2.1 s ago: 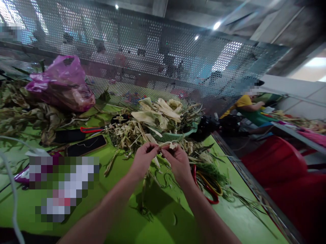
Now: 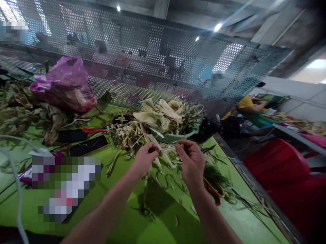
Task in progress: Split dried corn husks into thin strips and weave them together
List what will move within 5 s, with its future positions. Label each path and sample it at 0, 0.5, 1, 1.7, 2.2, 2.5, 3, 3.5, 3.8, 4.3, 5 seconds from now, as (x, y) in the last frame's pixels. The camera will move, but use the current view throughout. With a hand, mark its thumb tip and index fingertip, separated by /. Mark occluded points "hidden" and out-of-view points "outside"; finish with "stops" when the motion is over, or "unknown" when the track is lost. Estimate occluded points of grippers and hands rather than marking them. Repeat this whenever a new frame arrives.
left hand: (161, 152)/(160, 153) (158, 148)/(154, 148) (162, 151)/(159, 151) (161, 152)/(158, 151) (162, 151)/(159, 153) (161, 152)/(159, 152) (159, 153)/(156, 151) (165, 151)/(161, 152) (163, 149)/(160, 151) (162, 154)/(159, 155) (161, 149)/(159, 151)
right hand: (179, 145)/(180, 143) (162, 151)/(164, 149) (164, 152)/(165, 154) (166, 152)/(166, 152) (164, 151)/(166, 150) (164, 152)/(165, 152) (164, 152)/(164, 152) (166, 151)/(169, 151) (166, 150)/(169, 145) (164, 151)/(164, 150) (165, 150)/(166, 151)

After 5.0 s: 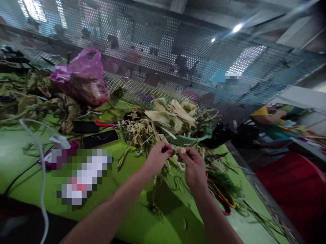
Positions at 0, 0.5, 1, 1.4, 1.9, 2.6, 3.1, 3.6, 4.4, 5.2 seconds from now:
pale woven corn husk strips: (175, 151) (170, 150) (169, 152) (166, 149) (164, 147) (163, 147) (166, 146) (166, 147) (166, 148) (172, 148)
red-handled scissors: (214, 190) (214, 190) (214, 190) (209, 190) (209, 189) (209, 187) (190, 174) (188, 172) hidden (220, 189)
left hand: (177, 150)/(173, 152) (171, 148)/(169, 149) (175, 147)/(170, 148) (172, 143)/(168, 146) (170, 142)/(166, 144) (167, 140)/(165, 143) (170, 142)/(168, 145) (172, 144)/(169, 147) (171, 143)/(168, 147) (174, 146)/(171, 148)
right hand: (181, 152)/(181, 153) (198, 149)/(193, 150) (223, 203)/(219, 190) (225, 204)/(216, 183) unknown

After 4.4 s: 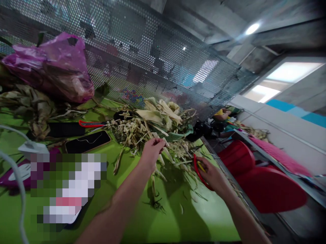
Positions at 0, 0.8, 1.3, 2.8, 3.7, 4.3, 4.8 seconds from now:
pale woven corn husk strips: (164, 146) (168, 145) (164, 156) (166, 154) (172, 154) (173, 150) (173, 151)
left hand: (169, 141)/(165, 144) (170, 143)/(167, 145) (167, 156)/(167, 155) (162, 156)/(165, 152) (174, 157)/(170, 155) (174, 151)/(170, 150) (178, 155)/(172, 153)

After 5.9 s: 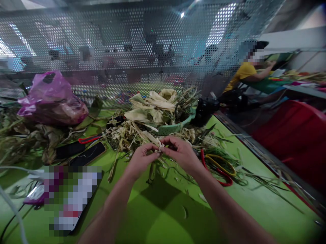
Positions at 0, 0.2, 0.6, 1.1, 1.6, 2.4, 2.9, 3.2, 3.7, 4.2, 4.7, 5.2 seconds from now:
pale woven corn husk strips: (160, 149) (160, 149) (159, 150) (160, 149) (160, 149) (133, 143) (159, 157) (153, 153) (151, 148) (152, 149) (154, 154) (157, 159)
left hand: (160, 154)/(161, 152) (160, 154)/(161, 152) (159, 153)/(160, 153) (160, 153)/(161, 151) (160, 151)/(161, 151) (128, 135)/(128, 135) (157, 156)/(158, 155) (153, 151)/(154, 151) (151, 148)/(151, 149) (152, 148)/(151, 150) (155, 151)/(155, 153) (160, 160)/(160, 160)
right hand: (161, 148)/(161, 145) (162, 148)/(161, 145) (164, 148)/(163, 148) (165, 148)/(165, 148) (163, 148)/(166, 148) (166, 175)/(165, 178) (167, 151)/(166, 149) (175, 139)/(174, 136) (190, 130)/(188, 127) (161, 151)/(159, 144) (163, 154)/(161, 155) (158, 148)/(160, 147)

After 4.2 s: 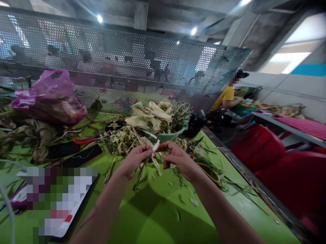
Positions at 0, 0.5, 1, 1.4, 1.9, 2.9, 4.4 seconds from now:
pale woven corn husk strips: (154, 152) (156, 157) (158, 162) (153, 151) (155, 160) (154, 155) (153, 153)
left hand: (154, 151)/(152, 154) (156, 155)/(155, 157) (161, 163)/(161, 163) (152, 148)/(150, 149) (158, 158)/(157, 159) (153, 153)/(153, 152) (150, 150)/(153, 148)
right hand: (162, 155)/(160, 149) (164, 157)/(161, 159) (160, 152)/(161, 152) (158, 154)/(159, 155) (159, 156)/(158, 158) (158, 159)/(155, 161) (156, 162)/(151, 162)

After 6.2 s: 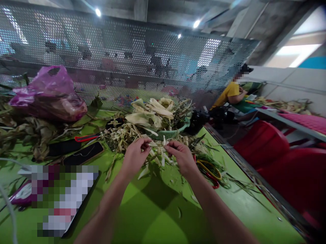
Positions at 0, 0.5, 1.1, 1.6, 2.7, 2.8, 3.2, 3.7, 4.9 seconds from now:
pale woven corn husk strips: (162, 149) (164, 149) (161, 151) (158, 155) (158, 154) (158, 154) (157, 155) (157, 154) (155, 152)
left hand: (150, 147)/(152, 142) (153, 149)/(152, 151) (160, 150)/(161, 150) (156, 151)/(156, 151) (159, 154)/(156, 152) (159, 154)/(156, 152) (158, 154)/(155, 152) (159, 154)/(155, 152) (151, 151)/(155, 151)
right hand: (165, 146)/(166, 149) (166, 146)/(167, 150) (162, 150)/(164, 154) (161, 156)/(162, 158) (163, 153)/(160, 151) (163, 153)/(160, 152) (162, 155)/(161, 156) (162, 154)/(160, 155) (159, 157)/(155, 151)

